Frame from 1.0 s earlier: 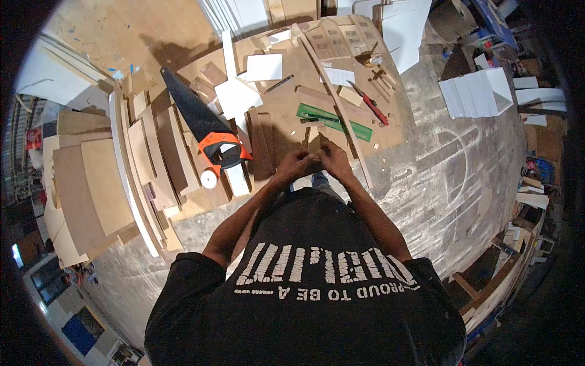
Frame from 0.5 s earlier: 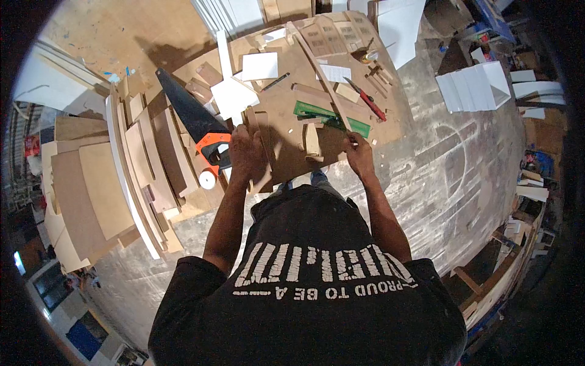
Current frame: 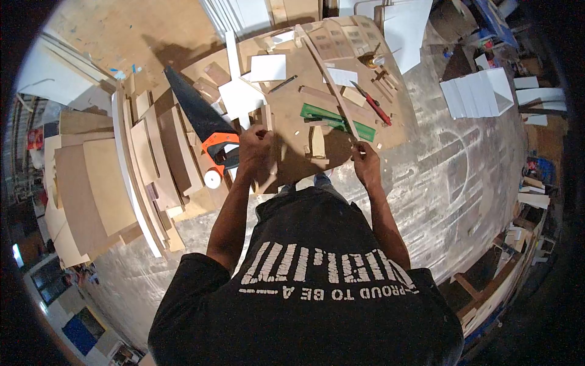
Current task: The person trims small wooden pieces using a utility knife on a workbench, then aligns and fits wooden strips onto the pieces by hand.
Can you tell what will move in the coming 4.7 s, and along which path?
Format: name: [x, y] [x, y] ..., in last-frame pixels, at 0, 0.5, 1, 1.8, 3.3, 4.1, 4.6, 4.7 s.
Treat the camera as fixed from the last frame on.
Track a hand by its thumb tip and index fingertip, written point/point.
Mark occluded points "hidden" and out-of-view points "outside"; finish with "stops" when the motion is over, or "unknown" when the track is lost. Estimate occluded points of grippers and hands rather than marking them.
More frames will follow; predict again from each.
long thin wooden strip: [333, 88] [334, 87] [344, 117] [334, 206] [331, 210] [326, 208] stops
left hand: [272, 133]/[266, 129] [269, 136]/[260, 138] [279, 121]/[272, 118] [323, 153]/[322, 140] [314, 167]/[315, 157] [303, 164]/[309, 157] [290, 138]/[293, 132] [290, 139]/[294, 133]
right hand: [354, 149]/[356, 144] [355, 143]/[362, 134] [364, 178]/[366, 173] [332, 227]/[338, 215] [328, 221]/[335, 210] [324, 218]/[330, 208] stops

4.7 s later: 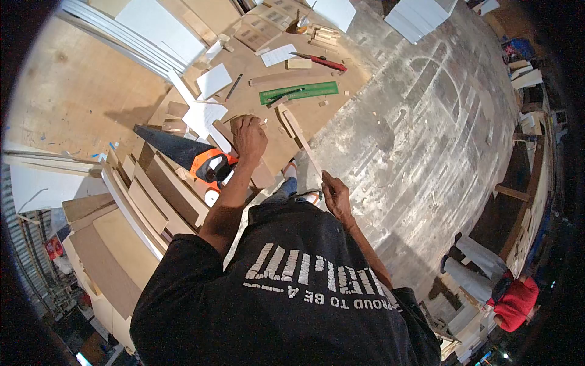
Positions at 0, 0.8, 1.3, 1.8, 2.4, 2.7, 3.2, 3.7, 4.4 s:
left hand: [259, 128]/[260, 121] [283, 135]/[289, 122] [281, 137]/[289, 121] [283, 137]/[288, 120] [288, 136]/[289, 122] [296, 134]/[290, 121] [295, 136]/[291, 122] [297, 134]/[291, 120] [296, 136]/[284, 117]
right hand: [325, 184]/[325, 172] [325, 181]/[325, 170] [324, 182]/[325, 170] [322, 182]/[324, 168] [368, 169]/[350, 149] [484, 350]/[475, 361] [463, 359]/outside [452, 353]/[436, 364] [319, 175]/[320, 163]

